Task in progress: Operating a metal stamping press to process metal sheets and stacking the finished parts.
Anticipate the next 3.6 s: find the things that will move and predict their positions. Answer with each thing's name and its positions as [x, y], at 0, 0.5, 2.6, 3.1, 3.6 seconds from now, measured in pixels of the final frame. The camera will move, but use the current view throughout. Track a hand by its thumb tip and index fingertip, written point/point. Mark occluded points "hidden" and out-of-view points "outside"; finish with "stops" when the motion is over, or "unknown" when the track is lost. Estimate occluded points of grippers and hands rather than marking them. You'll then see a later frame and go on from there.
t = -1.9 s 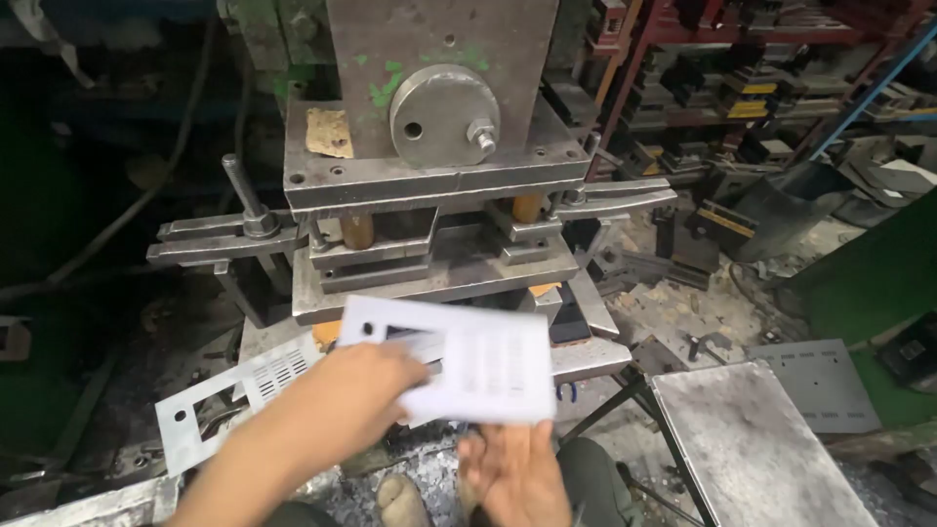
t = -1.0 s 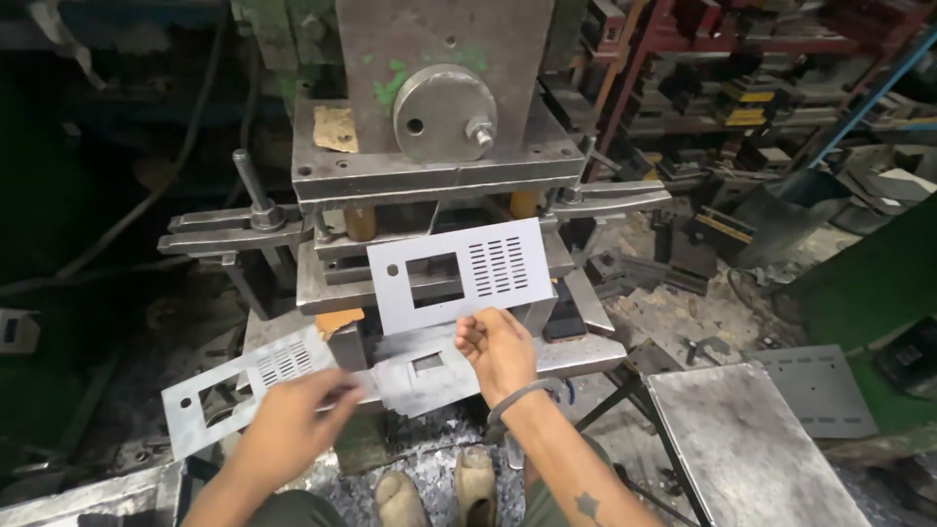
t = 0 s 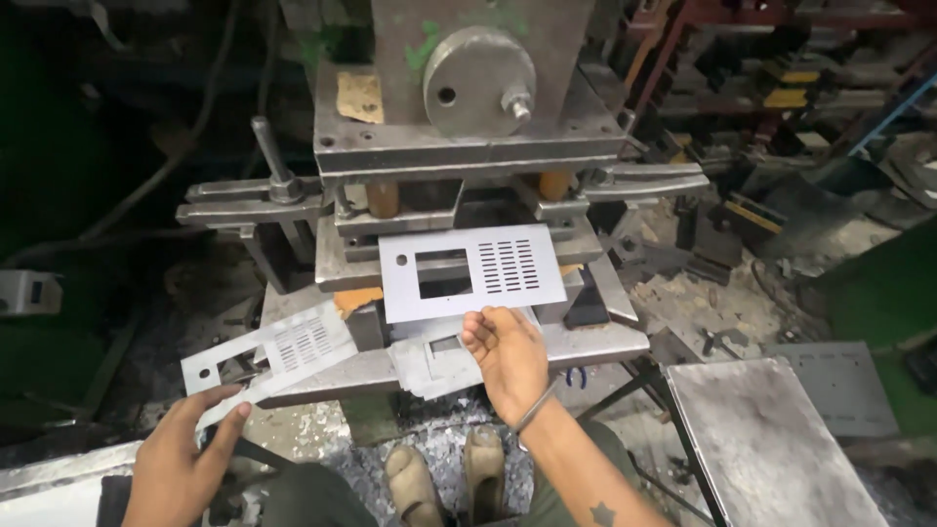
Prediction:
slotted metal panel: [471, 271] [470, 204] [471, 323] [470, 342] [475, 347]
right hand: [492, 312]/[485, 309] [476, 221]/[466, 217] [507, 353]/[501, 368] [506, 363]/[501, 366] [509, 376]/[500, 379]

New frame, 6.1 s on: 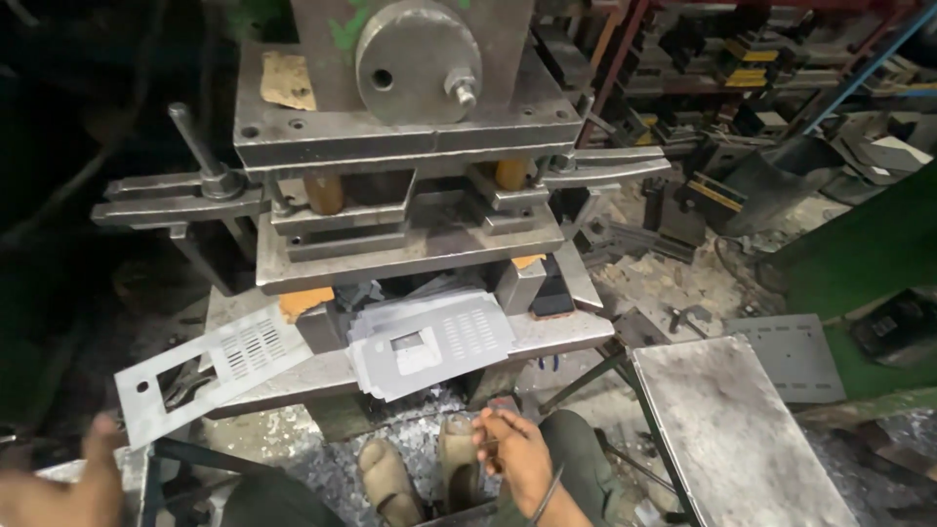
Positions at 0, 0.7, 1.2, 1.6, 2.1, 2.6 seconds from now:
slotted metal panel: [214, 372] [209, 371] [234, 355] [423, 234] [444, 197] [444, 200]
left hand: [103, 425]/[43, 447] [130, 445]/[141, 444] [175, 462]/[170, 448] [334, 286]/[346, 280] [245, 455]/[258, 439] [265, 452]/[279, 446]
right hand: [487, 416]/[477, 423] [473, 417]/[461, 425] [441, 406]/[422, 411] [445, 258]/[426, 258] [453, 221]/[441, 210] [446, 217]/[436, 211]

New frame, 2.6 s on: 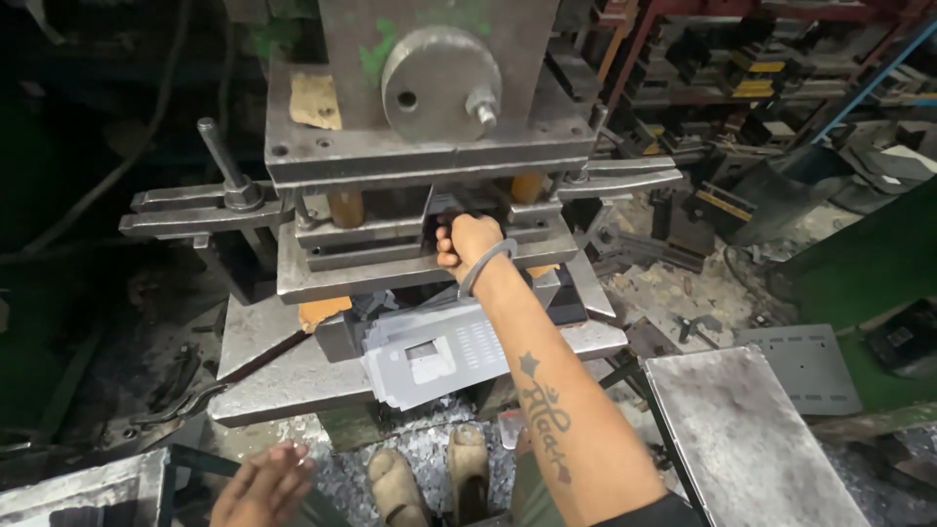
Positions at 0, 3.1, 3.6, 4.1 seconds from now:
slotted metal panel: [451, 206] [452, 349] stops
right hand: [454, 223]/[444, 217] [472, 490]/[465, 499] [472, 485]/[465, 494] [298, 467]/[275, 494]

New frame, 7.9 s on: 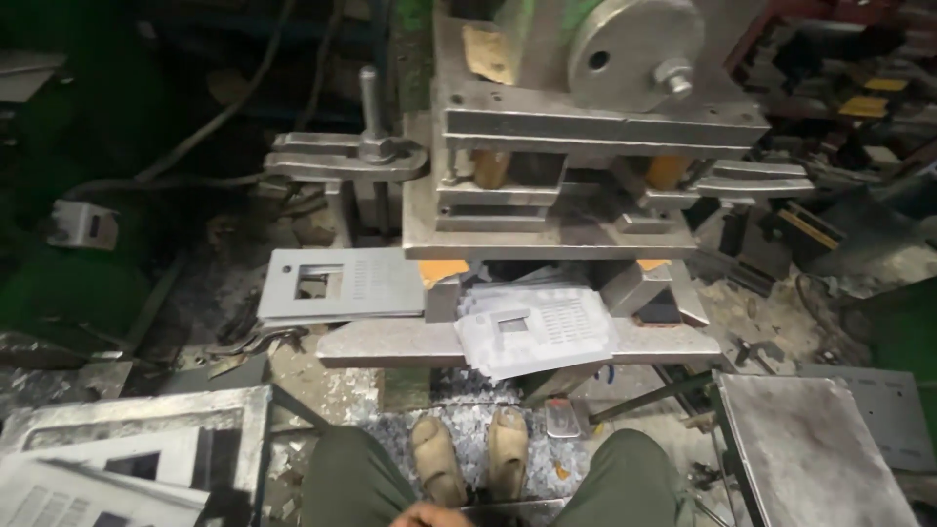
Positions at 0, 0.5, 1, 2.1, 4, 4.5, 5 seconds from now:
bunch of slotted metal panels: hidden [172, 473] [258, 373] [335, 266] [387, 266] stops
bunch of slotted metal panels: hidden hidden hidden hidden hidden [157, 469] [213, 466]

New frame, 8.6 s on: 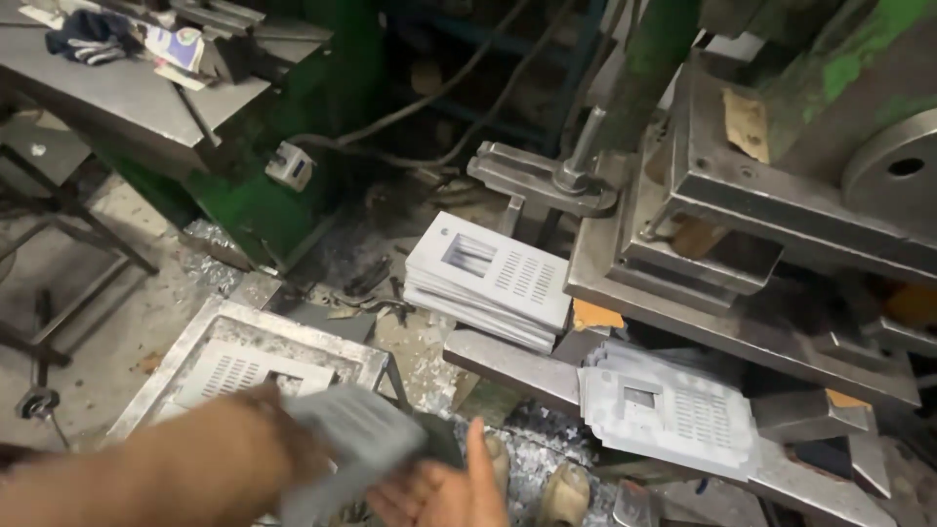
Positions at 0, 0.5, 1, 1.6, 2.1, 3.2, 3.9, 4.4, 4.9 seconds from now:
bunch of slotted metal panels: [344, 439] [368, 410] [456, 276] [485, 260] stops
slotted metal panel: hidden hidden hidden hidden [392, 246] [749, 275] [754, 274] [744, 282] [727, 311]
left hand: [275, 484]/[300, 470] [280, 462]/[337, 437] [348, 253]/[371, 259] [408, 232]/[402, 246] [314, 256]/[318, 260] [507, 263]/[469, 235] [494, 266]/[453, 236] stops
right hand: [481, 432]/[399, 454] [442, 425]/[447, 399] [497, 287]/[491, 302] [524, 298]/[502, 308] [588, 485]/[565, 477] [731, 299]/[710, 298] [741, 303]/[730, 295] [745, 309]/[734, 299] [739, 339]/[732, 360]

